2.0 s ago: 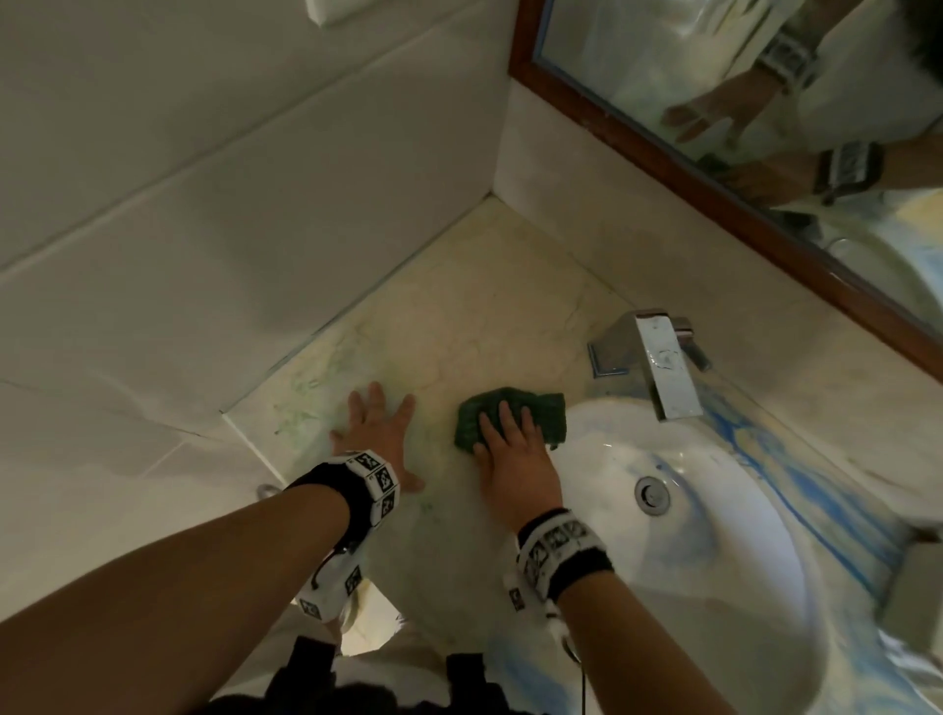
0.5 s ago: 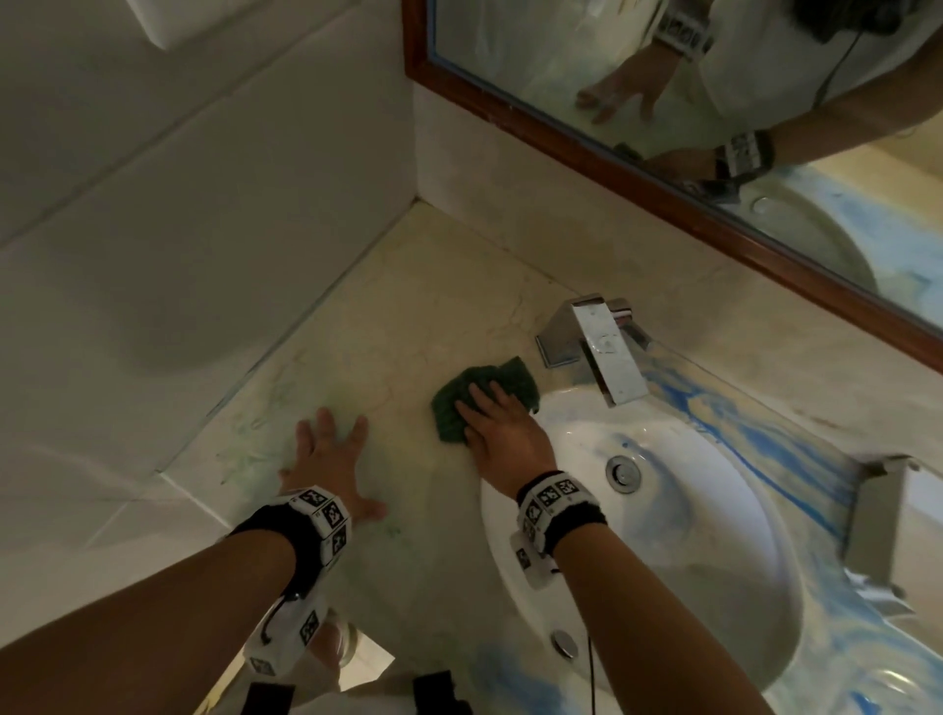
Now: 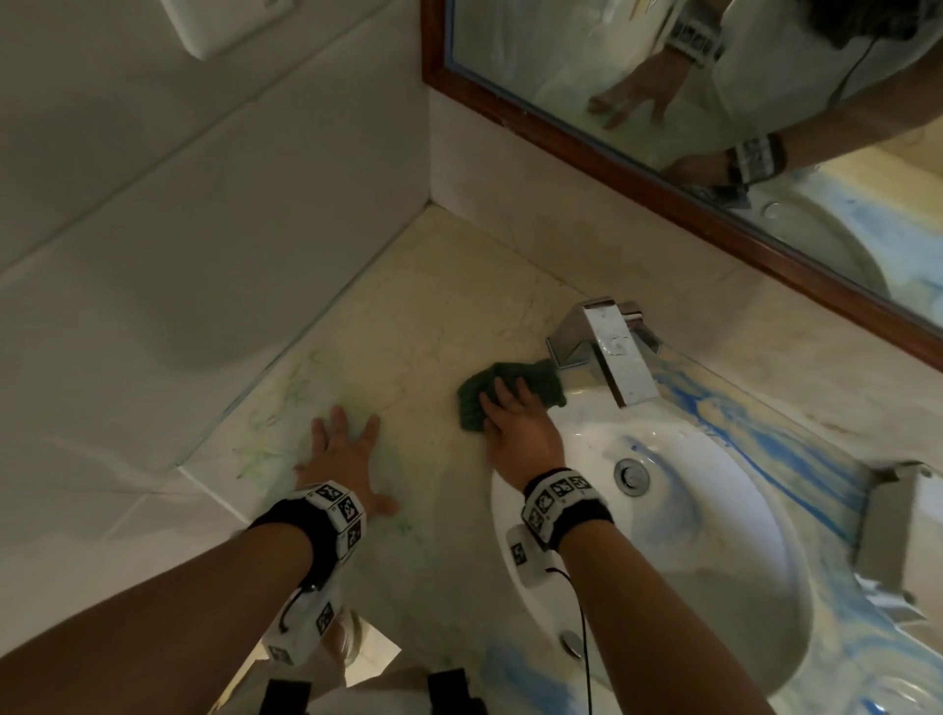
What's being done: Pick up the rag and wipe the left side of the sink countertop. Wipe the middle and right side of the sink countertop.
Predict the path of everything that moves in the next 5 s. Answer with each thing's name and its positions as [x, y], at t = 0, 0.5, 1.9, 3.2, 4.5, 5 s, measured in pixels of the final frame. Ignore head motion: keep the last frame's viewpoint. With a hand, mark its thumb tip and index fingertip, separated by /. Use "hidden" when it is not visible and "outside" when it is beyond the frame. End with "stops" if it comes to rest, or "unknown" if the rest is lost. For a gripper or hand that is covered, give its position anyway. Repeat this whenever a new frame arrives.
dark green rag: [508, 394] [468, 470] [454, 473] [444, 482] [357, 521] [370, 500]
left hand: [396, 508]/[373, 414] [359, 498]/[367, 426] [353, 506]/[371, 426] [400, 508]/[441, 467] [332, 585]/[382, 539] [362, 565]/[394, 516]
right hand: [488, 421]/[481, 394] [438, 507]/[444, 465] [408, 491]/[430, 456] [436, 583]/[481, 539] [409, 618]/[474, 544] [412, 635]/[482, 561]

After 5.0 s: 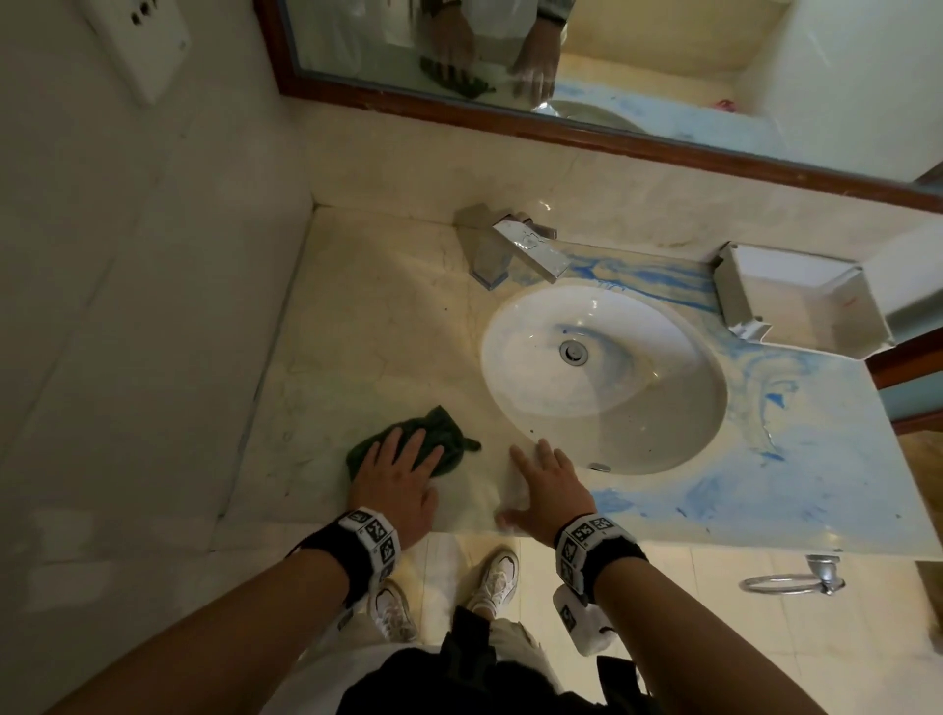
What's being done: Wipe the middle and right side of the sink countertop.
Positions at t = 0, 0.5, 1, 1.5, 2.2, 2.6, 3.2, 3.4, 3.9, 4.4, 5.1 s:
dark green rag: [411, 447] [417, 450] [408, 457] [403, 481] [389, 450] [396, 479] [389, 476] [377, 419] [378, 462] [421, 490] [415, 511]
left hand: [435, 491]/[435, 451] [459, 501]/[447, 450] [442, 508]/[439, 458] [437, 536]/[435, 477] [433, 494]/[422, 447] [442, 538]/[428, 480] [424, 526]/[418, 479] [415, 452]/[406, 415] [414, 511]/[408, 468] [448, 545]/[454, 494] [446, 562]/[447, 511]

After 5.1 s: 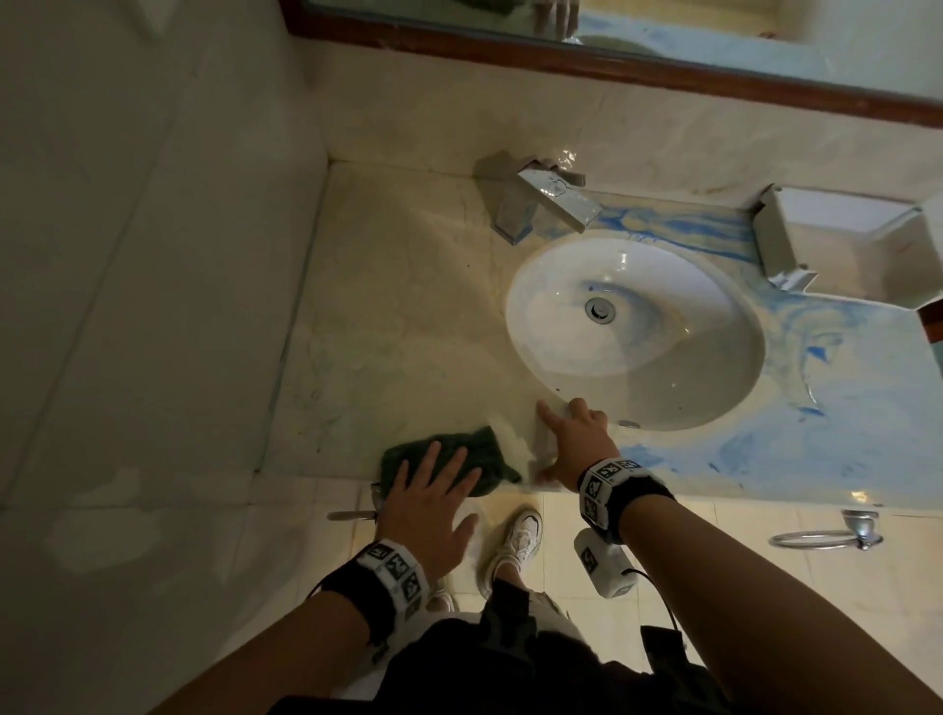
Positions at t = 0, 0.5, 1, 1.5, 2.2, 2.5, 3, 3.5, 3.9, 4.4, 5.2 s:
dark green rag: [443, 466] [431, 459] [387, 463] [334, 456] [329, 432] [372, 443] [320, 445] [330, 434] [322, 394] [323, 366] [374, 372]
left hand: [476, 515]/[476, 466] [476, 523]/[466, 459] [418, 501]/[423, 468] [370, 489]/[370, 453] [379, 455]/[361, 422] [417, 477]/[401, 438] [382, 473]/[355, 433] [388, 462]/[366, 424] [377, 421]/[355, 387] [373, 389]/[356, 358] [424, 405]/[405, 372]
right hand: [536, 478]/[541, 400] [537, 476]/[539, 401] [536, 476]/[539, 402] [537, 474]/[538, 400] [538, 473]/[538, 402] [535, 473]/[540, 400] [536, 475]/[538, 402] [535, 472]/[534, 402] [476, 466]/[471, 385] [476, 465]/[471, 385] [494, 459]/[501, 370]

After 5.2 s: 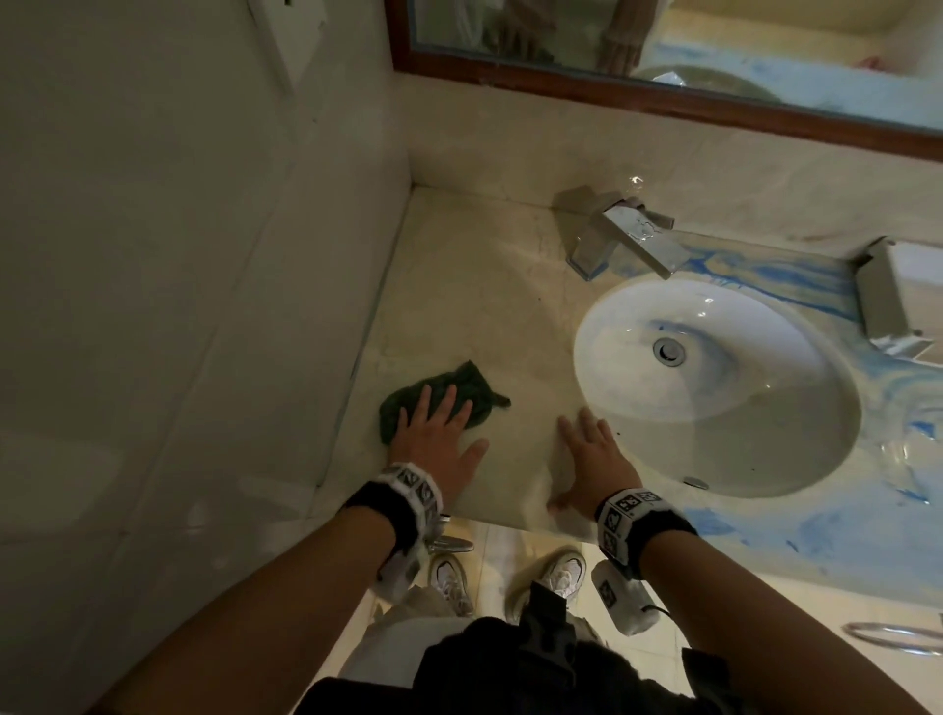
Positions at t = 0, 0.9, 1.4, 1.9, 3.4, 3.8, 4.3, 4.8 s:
dark green rag: [438, 401] [483, 396] [479, 410] [394, 370] [398, 348] [370, 436] [423, 460] [430, 452]
left hand: [484, 441]/[467, 403] [514, 425]/[514, 393] [511, 445]/[508, 411] [438, 389]/[423, 361] [445, 372]/[430, 355] [411, 458]/[397, 427] [484, 503]/[456, 455] [446, 500]/[445, 442]
right hand: [550, 505]/[564, 412] [549, 503]/[565, 410] [549, 502]/[564, 410] [548, 504]/[564, 410] [547, 501]/[564, 410] [548, 500]/[563, 410] [547, 502]/[564, 412] [631, 526]/[649, 447]

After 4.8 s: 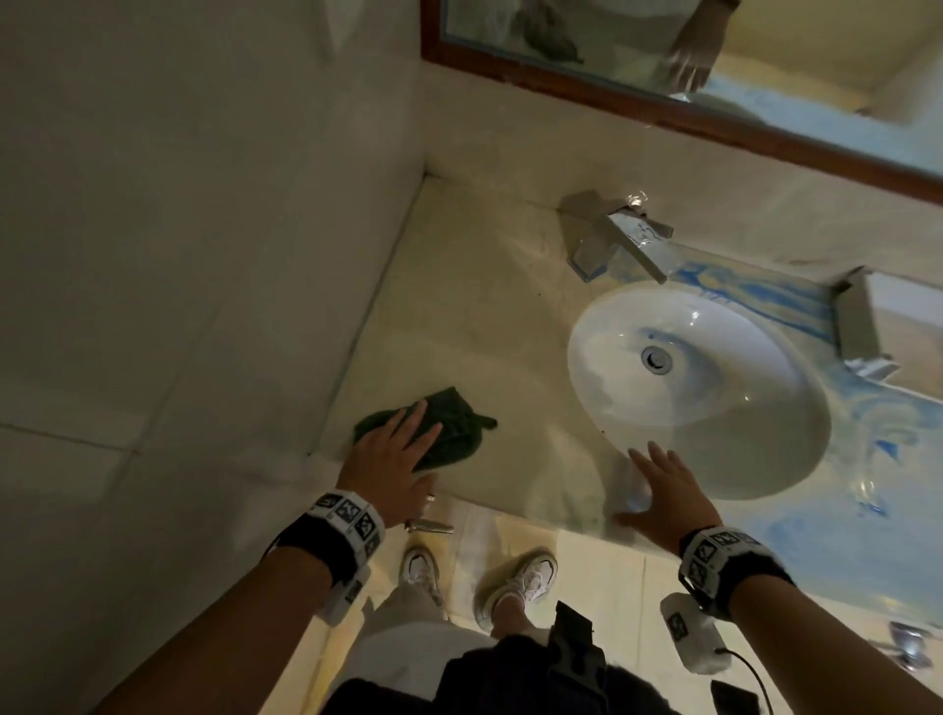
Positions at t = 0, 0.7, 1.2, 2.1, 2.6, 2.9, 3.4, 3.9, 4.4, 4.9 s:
dark green rag: [423, 429] [507, 471] [534, 470] [511, 373] [480, 294] [531, 295] [524, 313] [568, 304] [536, 309] [537, 428]
left hand: [436, 476]/[439, 421] [550, 529]/[525, 458] [600, 510]/[549, 453] [555, 409]/[533, 370] [516, 316]/[497, 287] [567, 334]/[552, 297] [555, 343]/[540, 308] [601, 349]/[596, 319] [566, 358]/[557, 317] [580, 492]/[560, 434]
right hand: [610, 516]/[633, 443] [661, 555]/[673, 474] [726, 551]/[723, 498] [620, 499]/[623, 439] [618, 490]/[624, 439] [616, 492]/[623, 439] [616, 494]/[626, 442] [614, 498]/[625, 446] [618, 497]/[627, 446] [654, 499]/[662, 456]

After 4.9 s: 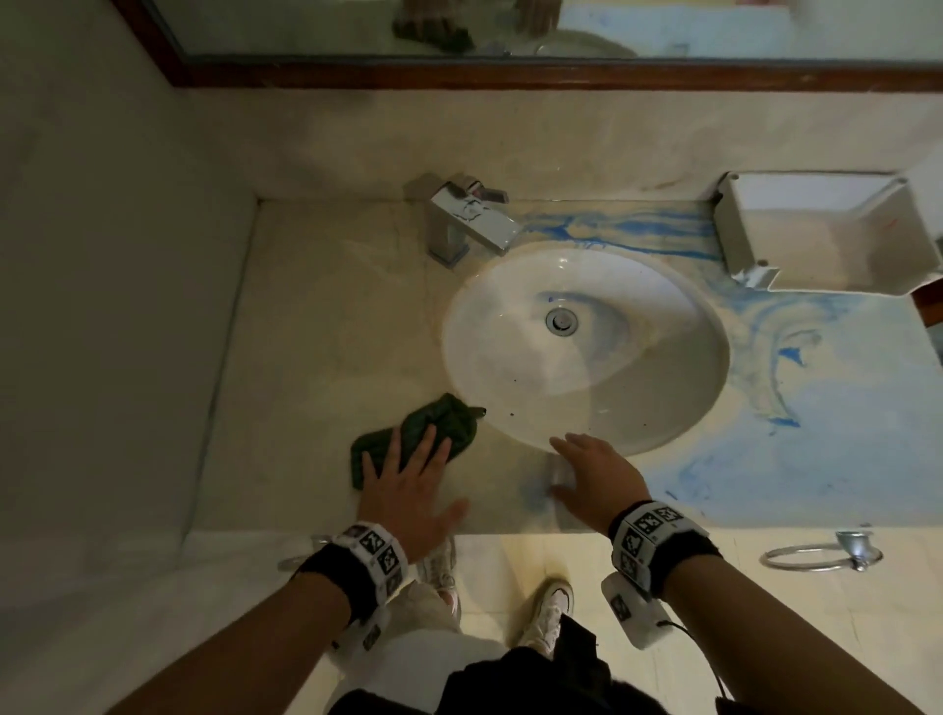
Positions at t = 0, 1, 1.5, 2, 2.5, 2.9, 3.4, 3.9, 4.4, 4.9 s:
dark green rag: [414, 441] [503, 486] [514, 498] [477, 495] [449, 496] [551, 500] [550, 496] [528, 491] [526, 494] [564, 495]
left hand: [468, 496]/[444, 438] [545, 536]/[513, 478] [577, 555]/[528, 489] [542, 546]/[493, 484] [508, 544]/[458, 486] [604, 573]/[567, 496] [610, 561]/[562, 488] [592, 550]/[539, 482] [588, 544]/[538, 485] [624, 562]/[579, 492]
right hand: [546, 481]/[551, 432] [691, 542]/[682, 465] [690, 539]/[680, 463] [691, 540]/[681, 466] [691, 540]/[681, 464] stops

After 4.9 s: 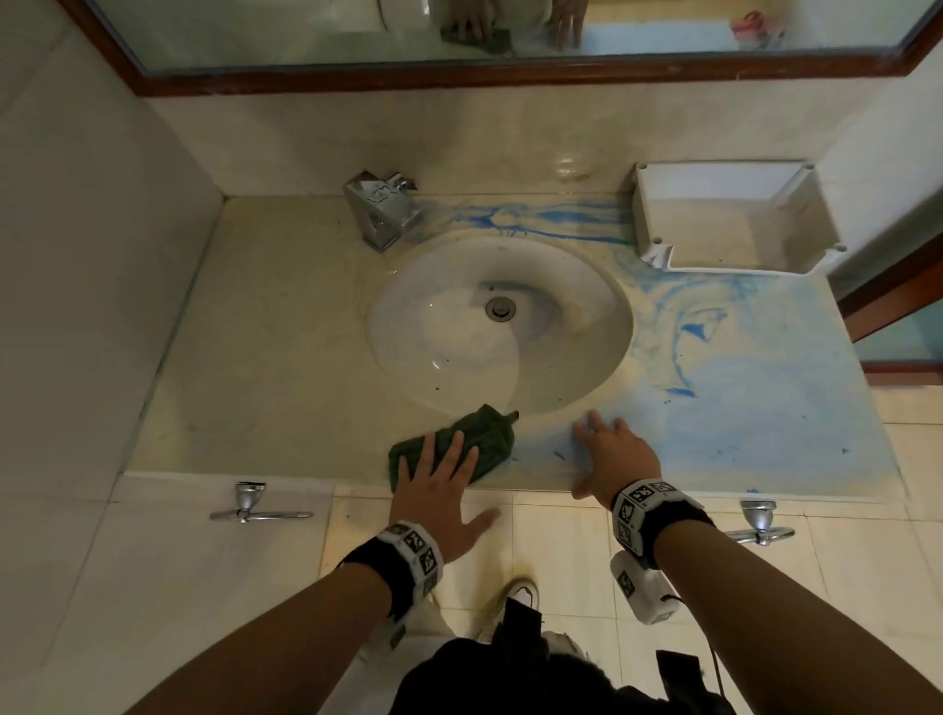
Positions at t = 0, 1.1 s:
dark green rag: [452, 448] [472, 465]
left hand: [499, 509]/[472, 449] [496, 543]/[489, 468]

